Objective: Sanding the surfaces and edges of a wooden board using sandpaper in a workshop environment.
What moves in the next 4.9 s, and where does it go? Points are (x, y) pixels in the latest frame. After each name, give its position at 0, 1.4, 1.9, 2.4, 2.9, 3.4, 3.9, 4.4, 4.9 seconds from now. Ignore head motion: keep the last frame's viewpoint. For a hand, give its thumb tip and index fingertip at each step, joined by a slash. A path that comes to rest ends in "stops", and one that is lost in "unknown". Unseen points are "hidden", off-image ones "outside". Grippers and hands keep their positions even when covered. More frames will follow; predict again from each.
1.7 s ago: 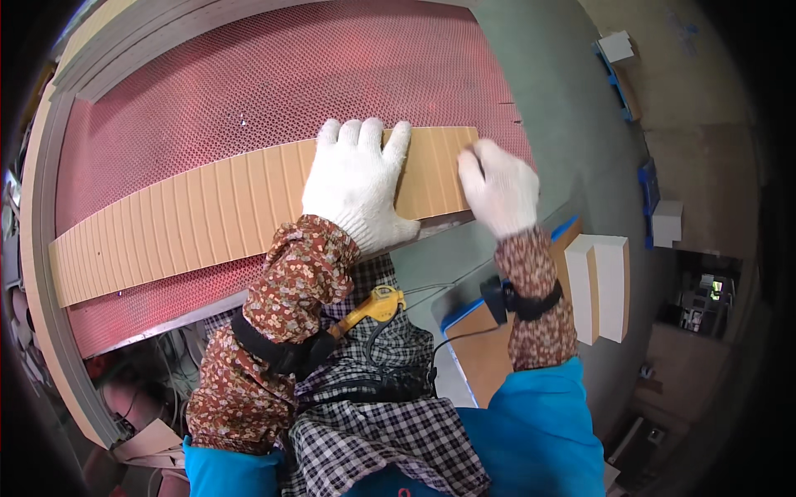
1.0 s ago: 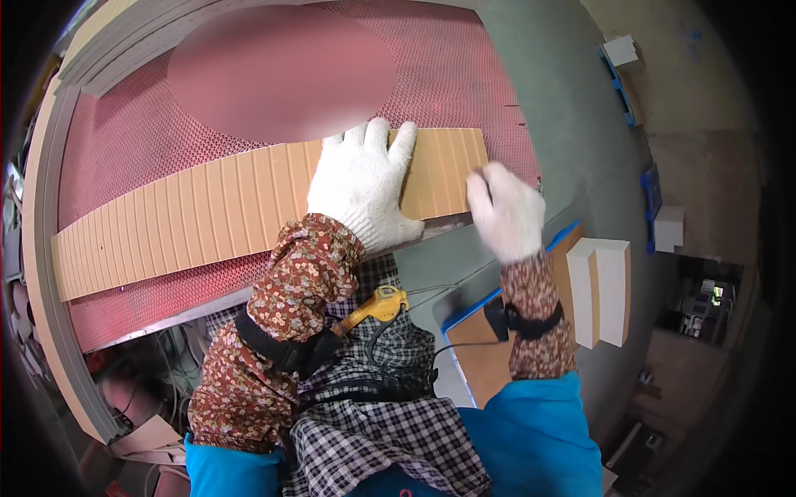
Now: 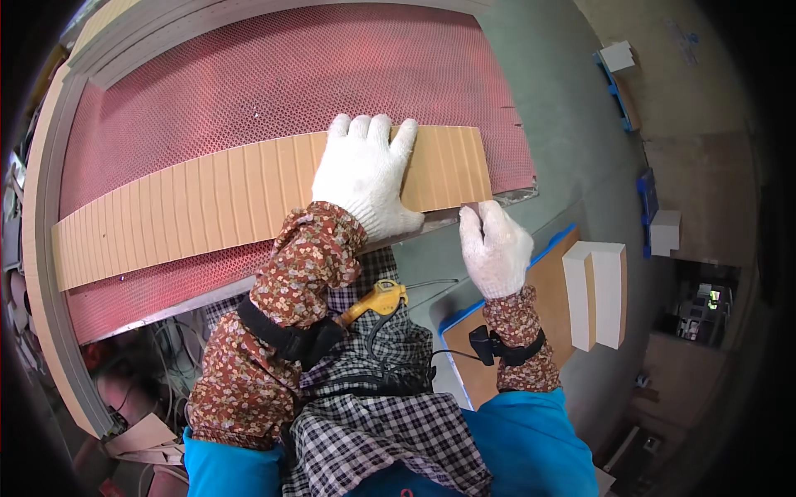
small folded piece of sandpaper: (473, 207) (439, 139) (474, 213) (462, 211) (453, 129) (460, 205) (450, 128) (459, 213) (448, 172)
left hand: (413, 212)/(403, 121) (393, 206)/(398, 123) (417, 210)/(409, 122) (420, 213)/(409, 121) (419, 211)/(411, 121) (416, 211)/(406, 122) (418, 209)/(410, 120) (420, 208)/(409, 119) (423, 203)/(399, 113)
right hand: (466, 211)/(476, 218) (441, 147)/(448, 155) (465, 218)/(475, 223) (455, 215)/(468, 221) (444, 125)/(454, 132) (454, 205)/(462, 206) (442, 128)/(455, 132) (451, 216)/(462, 221) (441, 176)/(451, 180)

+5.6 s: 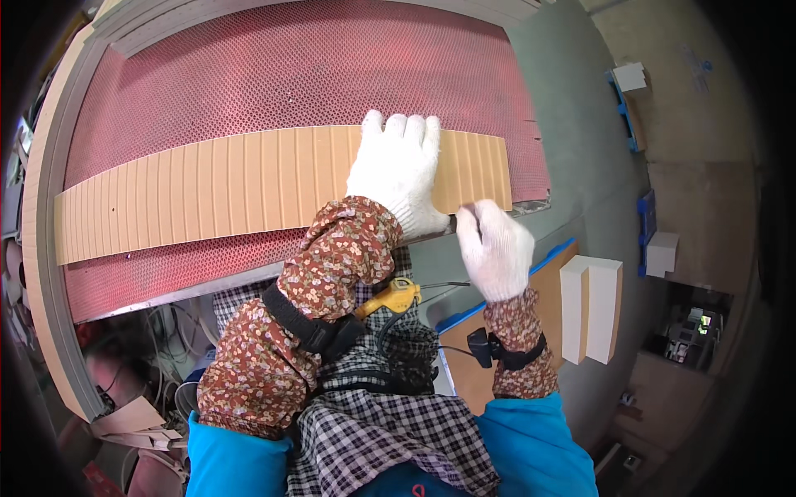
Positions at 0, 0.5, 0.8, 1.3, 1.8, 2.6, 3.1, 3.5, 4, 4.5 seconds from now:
small folded piece of sandpaper: (470, 207) (462, 155) (465, 229) (460, 208) (452, 130) (453, 148) (454, 116) (460, 208) (448, 213) (437, 119)
left hand: (444, 204)/(426, 115) (437, 204)/(423, 118) (437, 202)/(422, 114) (412, 209)/(393, 114) (407, 206)/(391, 114) (404, 206)/(389, 115) (410, 207)/(397, 116) (412, 202)/(395, 113) (420, 202)/(395, 114) (407, 206)/(391, 116)
right hand: (463, 212)/(471, 214) (456, 158)/(463, 163) (461, 232)/(468, 235) (454, 213)/(465, 219) (444, 128)/(459, 137) (446, 152)/(456, 158) (447, 115)/(460, 123) (454, 211)/(463, 216) (442, 217)/(453, 224) (427, 118)/(444, 127)

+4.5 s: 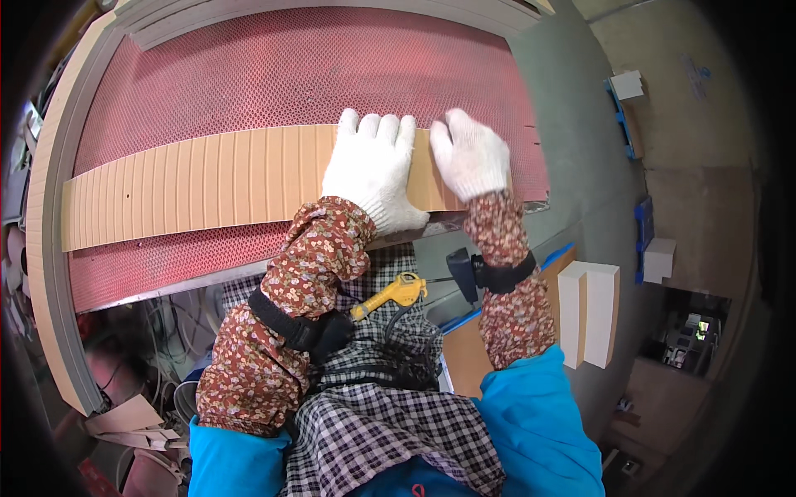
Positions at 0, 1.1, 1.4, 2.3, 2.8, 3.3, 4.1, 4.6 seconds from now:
small folded piece of sandpaper: (444, 123) (451, 211) (448, 121) (445, 214) (440, 143) (443, 211) (443, 203) (438, 145)
right hand: (436, 122)/(450, 131) (448, 210)/(456, 214) (441, 121)/(454, 129) (438, 216)/(450, 227) (435, 145)/(444, 151) (439, 214)/(446, 216) (438, 201)/(445, 206) (432, 149)/(442, 153)

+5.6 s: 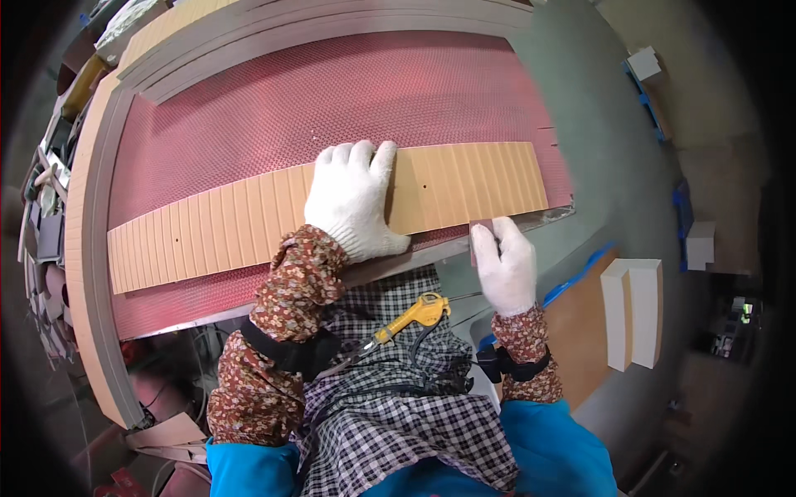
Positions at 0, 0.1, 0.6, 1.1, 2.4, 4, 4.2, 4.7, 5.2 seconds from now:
long grooved wooden board: (313, 209) (325, 205) (327, 208) (326, 206) (326, 206) (326, 203) (320, 204) (329, 204) (288, 208)
small folded piece of sandpaper: (481, 227) (487, 223) (484, 220) (461, 128) (471, 162) (455, 147) (461, 193) (458, 128) (491, 177)
left hand: (394, 231)/(385, 143) (411, 226)/(400, 141) (421, 224)/(408, 141) (419, 223)/(408, 138) (418, 218)/(405, 144) (421, 224)/(407, 141) (415, 224)/(400, 141) (426, 223)/(414, 143) (445, 231)/(421, 158)
right hand: (476, 229)/(479, 236) (480, 227)/(488, 233) (481, 222)/(492, 231) (457, 129)/(471, 137) (465, 165)/(475, 167) (452, 150)/(462, 155) (457, 197)/(466, 199) (451, 126)/(464, 133) (483, 181)/(488, 176)

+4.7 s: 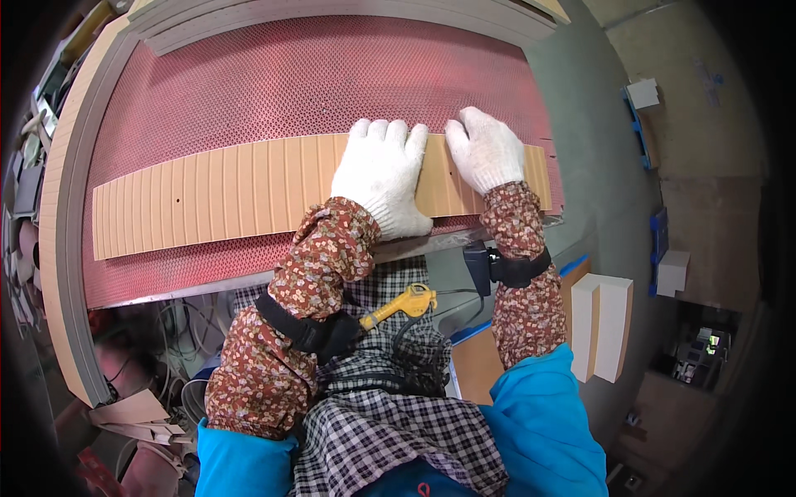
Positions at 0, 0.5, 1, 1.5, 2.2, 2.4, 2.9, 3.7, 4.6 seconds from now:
long grooved wooden board: (321, 181) (274, 181) (291, 156) (298, 143) (293, 147) (289, 150) (291, 151) (285, 130) (317, 130)
small folded piece of sandpaper: (459, 122) (484, 173) hidden hidden hidden hidden hidden hidden hidden
left hand: (418, 211)/(416, 130) (436, 221)/(420, 146) (431, 197)/(420, 129) (432, 188)/(424, 131) (433, 185)/(426, 139) (435, 185)/(426, 140) (445, 171)/(430, 139) (449, 123)/(434, 108) (455, 165)/(441, 127)
right hand: (454, 118)/(464, 127) (477, 176)/(481, 172) (468, 154)/(478, 154) (477, 203)/(488, 204) (443, 126)/(451, 140) (441, 126)/(452, 146) (445, 126)/(456, 144) (455, 111)/(468, 121) (471, 111)/(484, 109)

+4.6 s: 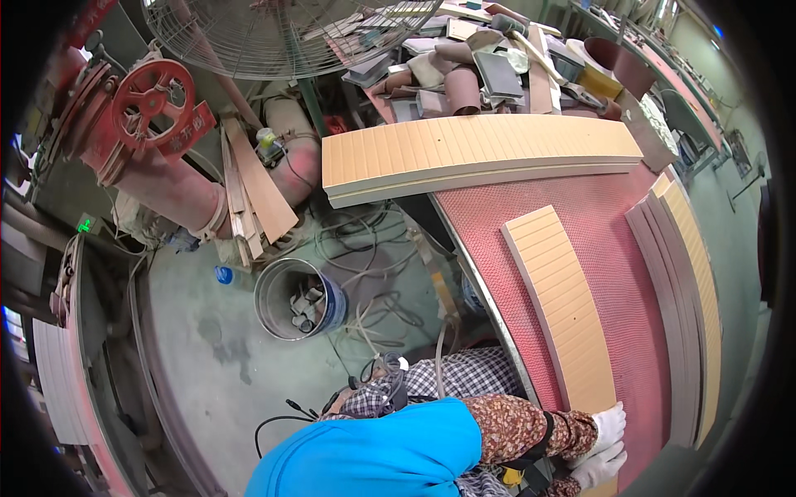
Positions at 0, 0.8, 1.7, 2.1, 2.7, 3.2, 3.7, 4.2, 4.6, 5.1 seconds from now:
long grooved wooden board: (585, 357) (582, 353) (583, 354) (585, 351) (591, 347) (596, 346) (607, 334) (620, 320) (620, 315) (587, 332)
left hand: (588, 455)/(609, 433) (608, 445)/(614, 430) (605, 445)/(612, 430) (609, 442)/(614, 428) (617, 444)/(620, 426) (619, 445)/(621, 425) (625, 434)/(630, 407) (624, 415)/(631, 396) (617, 408)/(625, 393) (579, 427)/(602, 399)

